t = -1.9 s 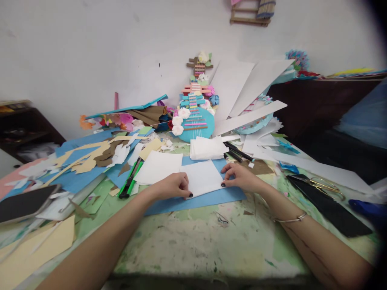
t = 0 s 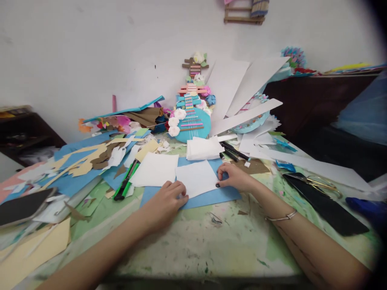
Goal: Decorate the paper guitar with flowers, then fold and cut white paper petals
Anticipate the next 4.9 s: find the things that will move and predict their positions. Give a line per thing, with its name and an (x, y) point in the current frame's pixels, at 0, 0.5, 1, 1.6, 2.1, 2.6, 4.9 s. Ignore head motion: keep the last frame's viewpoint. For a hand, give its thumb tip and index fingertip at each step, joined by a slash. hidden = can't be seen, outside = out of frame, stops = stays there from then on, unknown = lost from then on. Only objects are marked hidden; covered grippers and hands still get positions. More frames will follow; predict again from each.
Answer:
left hand: (179, 202)/(190, 200) (181, 207)/(191, 209) (183, 206)/(190, 209) (186, 208)/(199, 207) (181, 209)/(194, 205) (180, 210)/(184, 211) (162, 183)/(161, 183)
right hand: (218, 185)/(221, 181) (218, 185)/(220, 181) (218, 184)/(219, 181) (203, 214)/(197, 197) (208, 212)/(212, 194) (204, 211)/(206, 195) unknown

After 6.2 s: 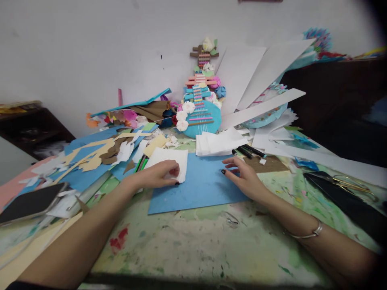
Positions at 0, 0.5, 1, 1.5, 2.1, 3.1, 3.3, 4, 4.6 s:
white paper sheet: (167, 163) (167, 163) (168, 163) (172, 172) (207, 176) (212, 176) stops
left hand: (177, 182)/(176, 178) (175, 179)/(176, 180) (175, 174)/(174, 175) (190, 177)/(190, 178) (207, 200)/(210, 191) (199, 191)/(194, 194) (198, 191)/(194, 194) (197, 193)/(195, 190) (192, 196)/(216, 194)
right hand: (226, 170)/(223, 164) (224, 171)/(222, 165) (224, 172)/(221, 166) (218, 183)/(212, 163) (230, 178)/(224, 179) (233, 190)/(236, 189) (234, 189)/(237, 190) (231, 188)/(241, 187) (231, 189)/(217, 195)

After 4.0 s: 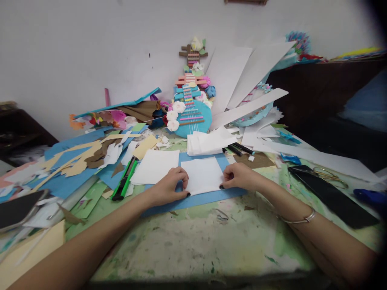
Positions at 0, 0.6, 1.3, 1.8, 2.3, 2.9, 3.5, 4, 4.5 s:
left hand: (188, 193)/(186, 190) (183, 196)/(207, 192) (178, 196)/(192, 201) (174, 199)/(181, 205) (177, 199)/(180, 207) (191, 197)/(188, 193) (192, 181)/(192, 175) (196, 178)/(197, 180) (185, 166)/(187, 175)
right hand: (222, 186)/(230, 184) (221, 186)/(208, 193) (239, 184)/(227, 195) (238, 185)/(227, 192) unknown

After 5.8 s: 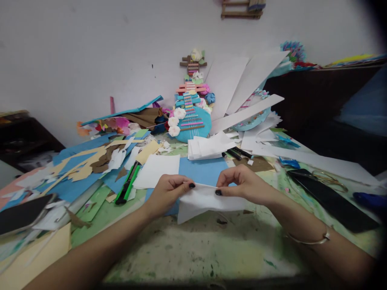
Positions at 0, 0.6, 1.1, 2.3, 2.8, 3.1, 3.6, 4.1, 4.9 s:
white paper sheet: (207, 200) (205, 194) (205, 147) (212, 145) stops
white paper sheet: (157, 171) (157, 171) (157, 171) (157, 171) (157, 171) (157, 171) (158, 171) (192, 181) (200, 185)
left hand: (194, 184)/(195, 192) (186, 174)/(187, 179) (185, 138)/(187, 138) unknown
right hand: (218, 193)/(219, 194) (226, 186)/(227, 188) (228, 132)/(224, 136) (226, 155)/(221, 149) (217, 165)/(213, 160) (216, 168)/(211, 164) (211, 177)/(203, 165) (213, 190)/(204, 187) (222, 190)/(219, 186)

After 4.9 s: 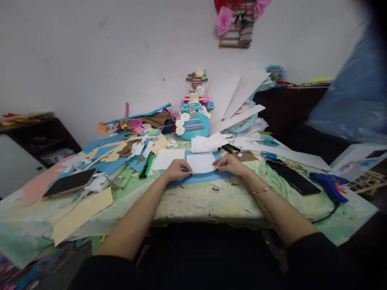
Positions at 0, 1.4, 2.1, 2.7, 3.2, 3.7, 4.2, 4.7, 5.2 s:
left hand: (192, 174)/(191, 174) (193, 172)/(189, 175) (191, 174)/(192, 169) (193, 175)/(202, 176) (196, 177)/(209, 175) (191, 174)/(197, 177) (194, 184)/(200, 177) (196, 184)/(199, 176) (195, 175)/(192, 172)
right hand: (217, 171)/(215, 169) (216, 171)/(221, 171) (216, 171)/(220, 170) (218, 171)/(221, 170) (219, 171)/(219, 168) (222, 169)/(217, 166) (215, 184)/(206, 174) (223, 183)/(217, 174) (216, 173)/(214, 167)

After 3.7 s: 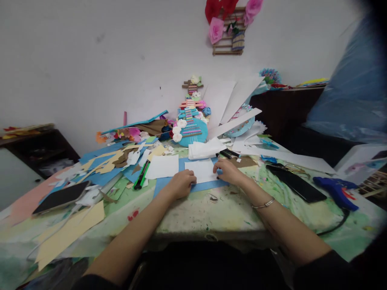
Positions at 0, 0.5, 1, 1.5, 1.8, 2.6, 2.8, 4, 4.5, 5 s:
left hand: (188, 183)/(195, 186) (191, 194)/(197, 186) (193, 194)/(196, 185) (192, 185)/(189, 181) (193, 182)/(187, 184) (192, 181)/(185, 185) (192, 181)/(184, 184) (190, 183)/(205, 182) (190, 183)/(205, 183) (193, 187)/(212, 181)
right hand: (221, 176)/(215, 174) (213, 193)/(204, 183) (222, 192)/(215, 182) (215, 181)/(212, 175) (215, 179)/(218, 179) (215, 176)/(221, 180) stops

